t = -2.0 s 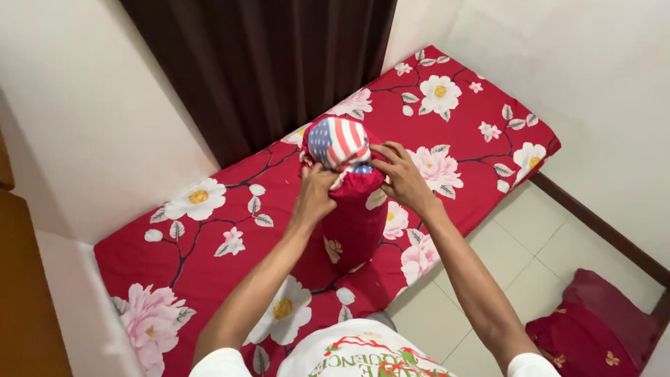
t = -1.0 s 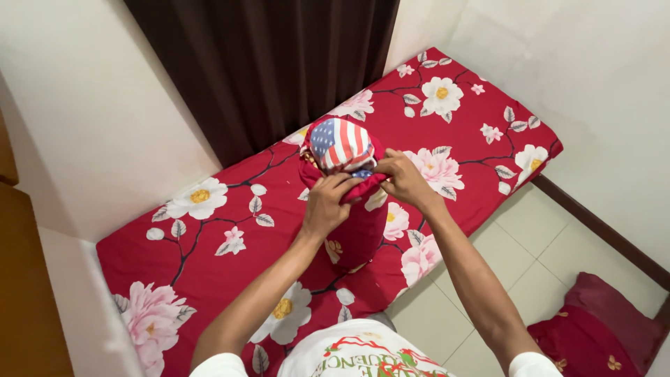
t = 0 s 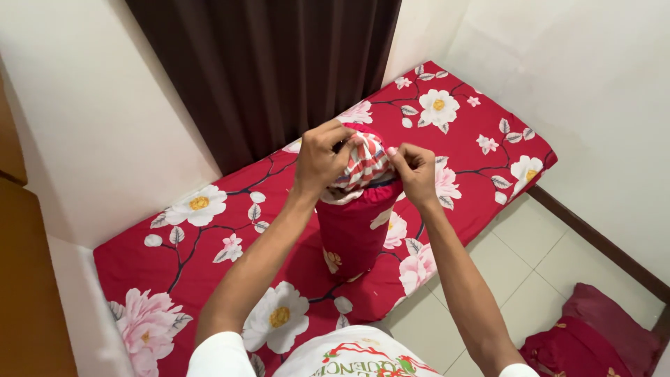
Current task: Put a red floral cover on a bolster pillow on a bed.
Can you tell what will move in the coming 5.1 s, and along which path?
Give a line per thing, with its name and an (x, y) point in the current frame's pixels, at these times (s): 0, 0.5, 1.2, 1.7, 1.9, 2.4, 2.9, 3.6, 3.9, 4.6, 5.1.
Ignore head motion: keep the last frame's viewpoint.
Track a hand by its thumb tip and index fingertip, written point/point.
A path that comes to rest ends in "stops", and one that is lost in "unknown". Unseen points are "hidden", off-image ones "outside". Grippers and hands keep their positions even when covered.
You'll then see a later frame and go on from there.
red floral bolster cover: (354, 225) (352, 218) (355, 223) (352, 233) (353, 228) (359, 237) (355, 232) (357, 233) (353, 235) (354, 247) (360, 249)
flag-print bolster pillow: (361, 163) (347, 156) (345, 148) (342, 153) (345, 149) (345, 163) (352, 185) (338, 178) (353, 194) (358, 213) (364, 205)
left hand: (359, 138)/(355, 134) (322, 121)/(327, 123) (370, 176)/(367, 173) (389, 205)/(367, 195) (382, 203)/(365, 195) (387, 216)/(375, 210) (375, 190)/(375, 183) (377, 197)/(369, 196) (371, 172)/(368, 170) (383, 196)/(363, 192) (381, 198)/(373, 178)
right hand: (391, 151)/(396, 169) (368, 161)/(371, 157) (384, 175)/(387, 152) (380, 168)/(390, 157) (377, 167)/(384, 160) (375, 178)/(389, 167) (397, 199)/(395, 180) (387, 161)/(397, 173) (395, 161)/(399, 180) (384, 182)/(389, 193) (362, 156)/(371, 157)

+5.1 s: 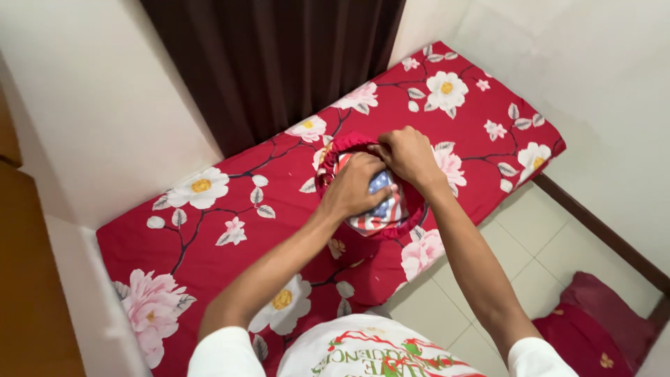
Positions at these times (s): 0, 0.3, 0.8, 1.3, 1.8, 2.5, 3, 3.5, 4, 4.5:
red floral bolster cover: (368, 241) (367, 239) (366, 237) (371, 234) (374, 238) (372, 235) (369, 235) (372, 225) (372, 223) (380, 225)
flag-print bolster pillow: (375, 197) (370, 186) (378, 190) (379, 185) (364, 180) (381, 203) (369, 191) (373, 182) (381, 175) (383, 176)
left hand: (394, 191)/(385, 169) (376, 187)/(360, 162) (388, 185)/(366, 167) (390, 180)/(370, 163) (380, 186)/(345, 163) (379, 185)/(368, 181) (337, 186)/(324, 177) (342, 179)/(330, 167) (351, 145)/(348, 133) (384, 178)/(381, 157)
right hand: (374, 145)/(383, 147) (368, 138)/(376, 141) (367, 136)/(375, 137) (375, 135)/(379, 132) (366, 134)/(371, 133) (363, 157)/(366, 130) (360, 180)/(364, 145) (368, 161)/(380, 131) (396, 162)/(411, 149) (400, 151)/(419, 155)

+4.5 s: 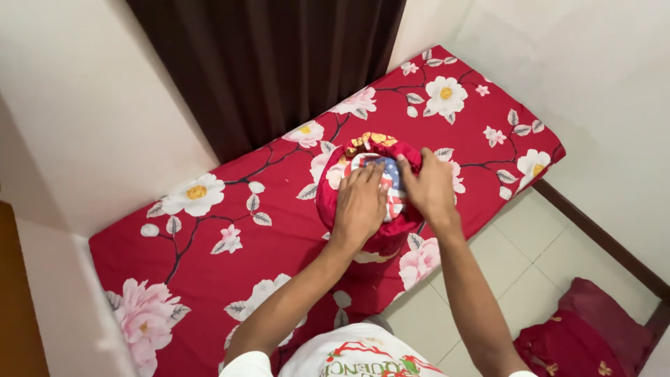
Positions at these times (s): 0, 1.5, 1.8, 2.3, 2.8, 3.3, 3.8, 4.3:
red floral bolster cover: (381, 232) (374, 226) (377, 232) (379, 221) (355, 217) (363, 215) (358, 230) (364, 226)
flag-print bolster pillow: (383, 183) (370, 180) (370, 186) (365, 188) (365, 174) (369, 169) (357, 168) (355, 160)
left hand: (385, 185)/(381, 165) (399, 192)/(389, 175) (389, 191)/(380, 179) (350, 194)/(324, 188) (339, 167)/(332, 136) (345, 159)/(333, 134) (384, 188)/(380, 175) (405, 180)/(380, 184)
right hand: (400, 157)/(419, 161) (373, 150)/(377, 144) (372, 162)/(347, 145) (363, 171)/(366, 146) (388, 175)/(398, 161) (400, 139)/(414, 137) (403, 143)/(400, 131) (377, 158)/(393, 138)

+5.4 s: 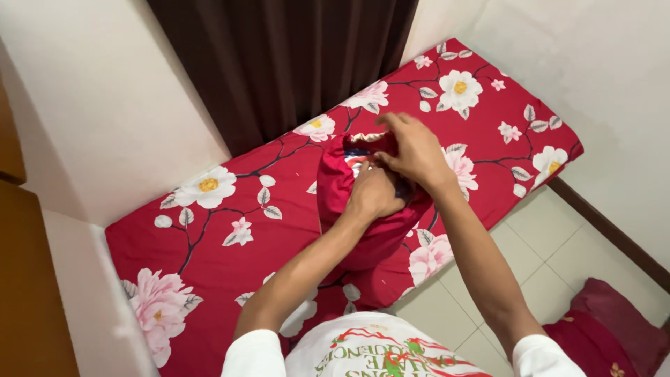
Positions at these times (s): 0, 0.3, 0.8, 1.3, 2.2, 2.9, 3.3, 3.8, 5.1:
red floral bolster cover: (375, 226) (380, 239) (371, 224) (384, 235) (362, 246) (361, 212) (358, 220) stops
flag-print bolster pillow: (361, 164) (385, 197) (380, 187) (374, 191) (352, 212) (371, 163) (374, 171) (382, 172) (399, 220)
left hand: (406, 190)/(396, 185) (389, 193)/(380, 183) (391, 175)/(380, 156) (391, 199)/(352, 173) (327, 218)/(296, 218) (334, 138)/(334, 113) (349, 148)/(345, 125) (399, 188)/(390, 180) (399, 208)/(398, 207)
right hand: (378, 153)/(380, 122) (390, 137)/(390, 127) (373, 144)/(374, 137) (378, 132)/(384, 131) (342, 196)/(340, 177) (394, 143)/(406, 147) (397, 134)/(411, 139) (395, 143)/(409, 142) (375, 176)/(379, 156)

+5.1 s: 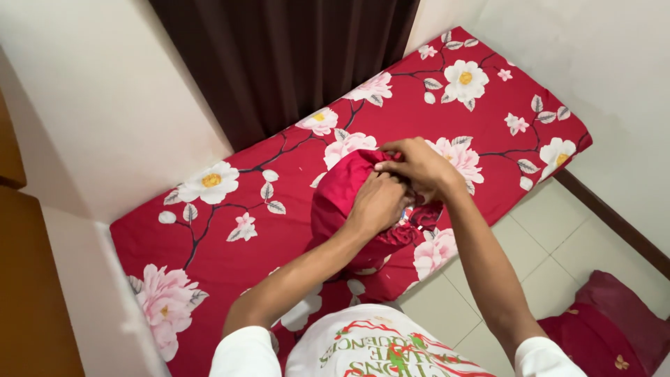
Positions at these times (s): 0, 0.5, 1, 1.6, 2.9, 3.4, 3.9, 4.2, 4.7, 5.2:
red floral bolster cover: (361, 215) (378, 234) (367, 226) (377, 230) (370, 211) (356, 206) (349, 203) (363, 168) (417, 152) (450, 139)
flag-print bolster pillow: (404, 214) (397, 197) (393, 185) (381, 182) (373, 162) (356, 153) hidden hidden hidden hidden
left hand: (404, 201)/(403, 200) (392, 195)/(381, 174) (382, 180)/(371, 179) (379, 191)/(351, 164) (341, 130)/(345, 123) (334, 149)/(321, 141) (310, 138)/(313, 147) (299, 197)/(303, 209) (309, 227)/(320, 231) (276, 201)/(276, 210)
right hand: (378, 169)/(382, 149) (387, 131)/(390, 121) (372, 139)/(373, 129) (393, 116)/(394, 113) (415, 145)/(418, 146) (412, 128)/(406, 119) (370, 158)/(368, 144) (388, 103)/(393, 97) (497, 55)/(493, 86) (611, 83)/(569, 49)

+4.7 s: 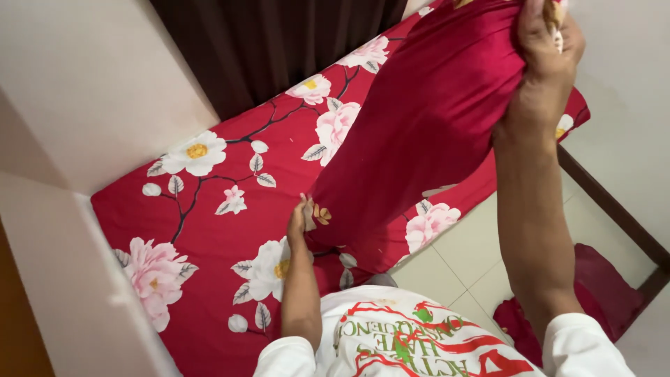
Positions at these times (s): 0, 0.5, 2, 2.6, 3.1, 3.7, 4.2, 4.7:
red floral bolster cover: (419, 120) (456, 106) (362, 182) (361, 186) (367, 187) (379, 159) (393, 184) (409, 171)
left hand: (303, 198)/(313, 202) (268, 171)/(269, 181) (290, 200)/(287, 200) (302, 198)/(298, 208) (276, 199)/(263, 212) (358, 175)/(357, 175) (390, 175)/(383, 165) (375, 151)/(370, 144)
right hand: (529, 6)/(519, 43) (649, 42)/(606, 1) (418, 189)/(424, 171) (426, 181)/(426, 184) (434, 187)/(437, 186) (363, 152)/(378, 134) (385, 164)/(389, 159) (434, 132)/(437, 128)

